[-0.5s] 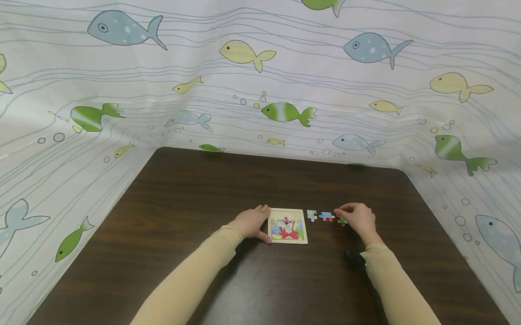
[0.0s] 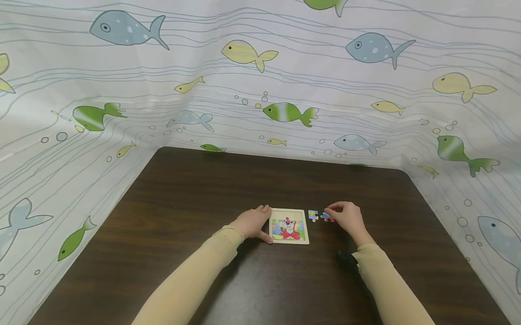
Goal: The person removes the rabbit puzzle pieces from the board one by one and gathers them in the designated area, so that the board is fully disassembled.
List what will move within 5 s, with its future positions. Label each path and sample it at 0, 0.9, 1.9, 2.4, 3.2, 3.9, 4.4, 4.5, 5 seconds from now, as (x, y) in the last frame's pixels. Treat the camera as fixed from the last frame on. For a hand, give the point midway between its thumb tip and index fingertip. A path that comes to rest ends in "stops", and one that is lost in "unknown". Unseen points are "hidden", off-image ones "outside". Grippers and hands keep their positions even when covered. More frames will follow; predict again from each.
right hand: (324, 211) (301, 216) (278, 223) (273, 224) stops

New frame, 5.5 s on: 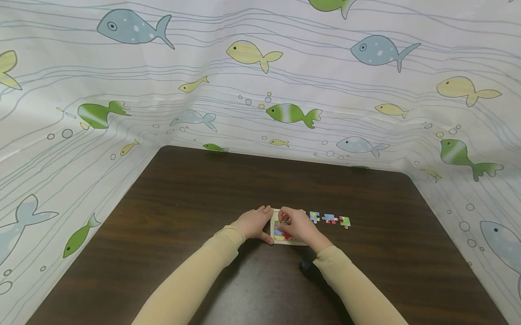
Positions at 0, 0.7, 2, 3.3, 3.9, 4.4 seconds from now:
pale green and blue puzzle piece: (279, 225) (279, 225) (280, 224) (289, 226) (304, 228) (316, 229)
right hand: (274, 227) (275, 226) (273, 228) (282, 223) (300, 224) (312, 232)

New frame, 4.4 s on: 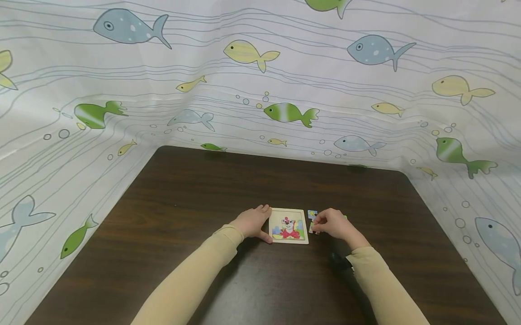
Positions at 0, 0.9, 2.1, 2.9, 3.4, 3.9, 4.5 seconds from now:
right hand: (310, 231) (309, 229) (304, 226) (285, 226) stops

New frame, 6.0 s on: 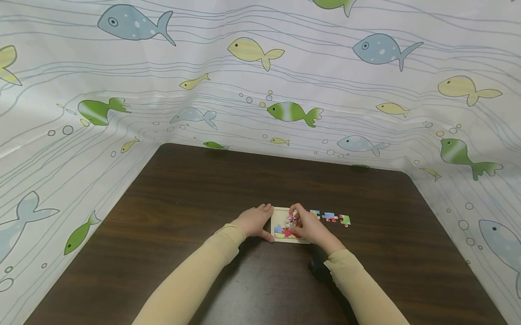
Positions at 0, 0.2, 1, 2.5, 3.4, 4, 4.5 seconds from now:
white rabbit face puzzle piece: (292, 221) (292, 221) (296, 221) (329, 230) (335, 234) stops
right hand: (285, 223) (286, 222) (292, 218) (326, 222) (330, 227) (330, 226) (324, 222)

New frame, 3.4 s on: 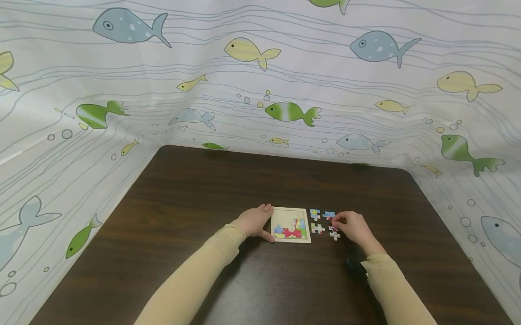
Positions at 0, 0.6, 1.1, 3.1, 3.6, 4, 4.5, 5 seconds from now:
right hand: (330, 226) (330, 225) (323, 221) (290, 226) (291, 226) (292, 225) (292, 224) (294, 221)

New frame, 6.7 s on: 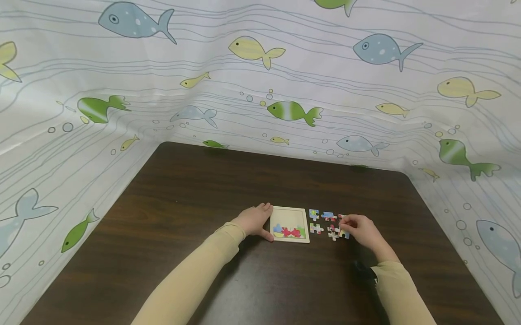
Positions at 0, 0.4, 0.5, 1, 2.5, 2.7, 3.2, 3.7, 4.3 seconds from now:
right hand: (338, 228) (344, 232) (345, 232) (348, 233) (342, 232) (342, 230) (332, 227) (319, 226) (298, 226)

